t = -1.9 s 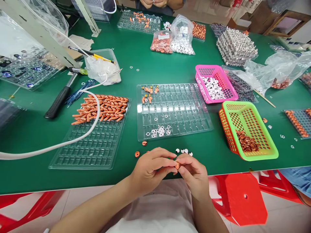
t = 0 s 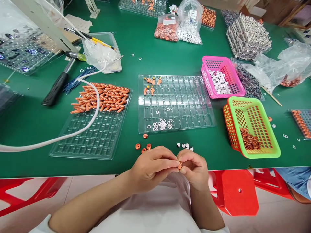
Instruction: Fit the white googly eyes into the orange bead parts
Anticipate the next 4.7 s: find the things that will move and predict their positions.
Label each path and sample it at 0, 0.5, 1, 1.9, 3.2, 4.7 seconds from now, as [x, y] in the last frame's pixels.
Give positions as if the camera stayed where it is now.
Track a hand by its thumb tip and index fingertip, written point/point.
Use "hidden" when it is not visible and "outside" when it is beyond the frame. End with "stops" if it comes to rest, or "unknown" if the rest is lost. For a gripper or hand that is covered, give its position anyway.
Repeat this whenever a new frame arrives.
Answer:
left hand: [175, 167]/[183, 167] [174, 165]/[183, 167] [173, 165]/[183, 167] [171, 165]/[179, 166] [166, 167]/[181, 166] [175, 161]/[176, 156]

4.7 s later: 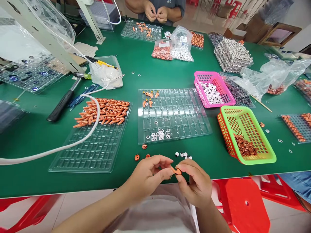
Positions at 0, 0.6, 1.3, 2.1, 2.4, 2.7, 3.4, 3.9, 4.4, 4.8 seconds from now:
orange bead part with tapered stem: [177, 172] [172, 179] [171, 176] [167, 163] [169, 168] [171, 170] [171, 172] [173, 169] stops
left hand: [173, 170]/[175, 165] [174, 176]/[172, 181] [172, 173]/[170, 176] [171, 169]/[170, 165] [170, 171]/[175, 168] [170, 171]/[177, 170] [167, 174]/[180, 168] [171, 176]/[175, 169] [175, 172]/[171, 170] [174, 171]/[170, 169]
right hand: [179, 175]/[177, 170] [176, 183]/[170, 176] [177, 178]/[170, 173] [173, 171]/[173, 164] [173, 174]/[172, 166] [174, 174]/[172, 167] [175, 171]/[171, 167] [174, 173]/[172, 170] stops

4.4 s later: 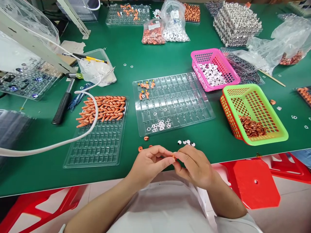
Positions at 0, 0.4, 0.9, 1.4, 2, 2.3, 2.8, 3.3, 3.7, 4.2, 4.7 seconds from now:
left hand: [176, 159]/[173, 158] [175, 158]/[172, 157] [174, 158]/[170, 156] [172, 158]/[169, 158] [172, 159]/[167, 161] [171, 160]/[167, 158] [177, 170]/[176, 153] [177, 172]/[174, 155] [175, 169]/[172, 153] [176, 165]/[171, 150] [172, 155]/[175, 157]
right hand: [176, 161]/[172, 157] [175, 161]/[172, 157] [175, 161]/[172, 158] [172, 161]/[171, 156] [173, 164]/[168, 154] [174, 166]/[168, 155] [175, 167]/[170, 156] [175, 168]/[170, 156] [175, 165]/[169, 153] [173, 160]/[167, 148] [176, 162]/[170, 151]

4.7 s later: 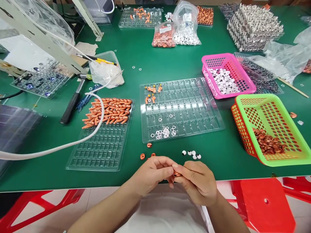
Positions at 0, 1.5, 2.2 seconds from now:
left hand: [176, 169]/[178, 171] [176, 178]/[175, 161] [179, 180]/[176, 164]

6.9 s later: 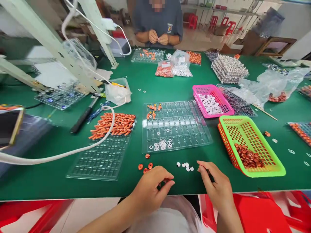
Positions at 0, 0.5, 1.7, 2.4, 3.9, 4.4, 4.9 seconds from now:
orange plastic part with yellow tip: [154, 115] [154, 115] [180, 177] [175, 182] [174, 181] [176, 181] [173, 179]
left hand: [170, 180]/[172, 181] [150, 163]/[156, 158] [177, 181]/[180, 173] [176, 184]/[176, 182] [168, 185]/[172, 188] [171, 181]/[175, 181] [167, 175]/[173, 175]
right hand: [203, 169]/[197, 163] [160, 118]/[159, 119] [184, 179]/[183, 169] [178, 185]/[175, 169] [172, 186]/[166, 177] [176, 181]/[177, 184] [176, 181]/[171, 170]

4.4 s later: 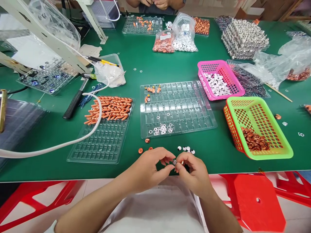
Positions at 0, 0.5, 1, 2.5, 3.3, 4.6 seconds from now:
orange plastic part with yellow tip: [177, 164] [173, 163] [175, 161] [174, 170] [181, 172] [188, 170]
small white ring: hidden hidden hidden [169, 169] [163, 149] hidden
left hand: [171, 165]/[176, 165] [167, 159]/[174, 160] [167, 161]/[173, 160] [162, 168]/[164, 175] [159, 148]/[159, 153] [152, 150]/[157, 148]
right hand: [177, 164]/[177, 167] [177, 165]/[172, 155] [174, 161]/[172, 163] [176, 170]/[175, 176] [178, 172]/[178, 176] [186, 170]/[186, 174]

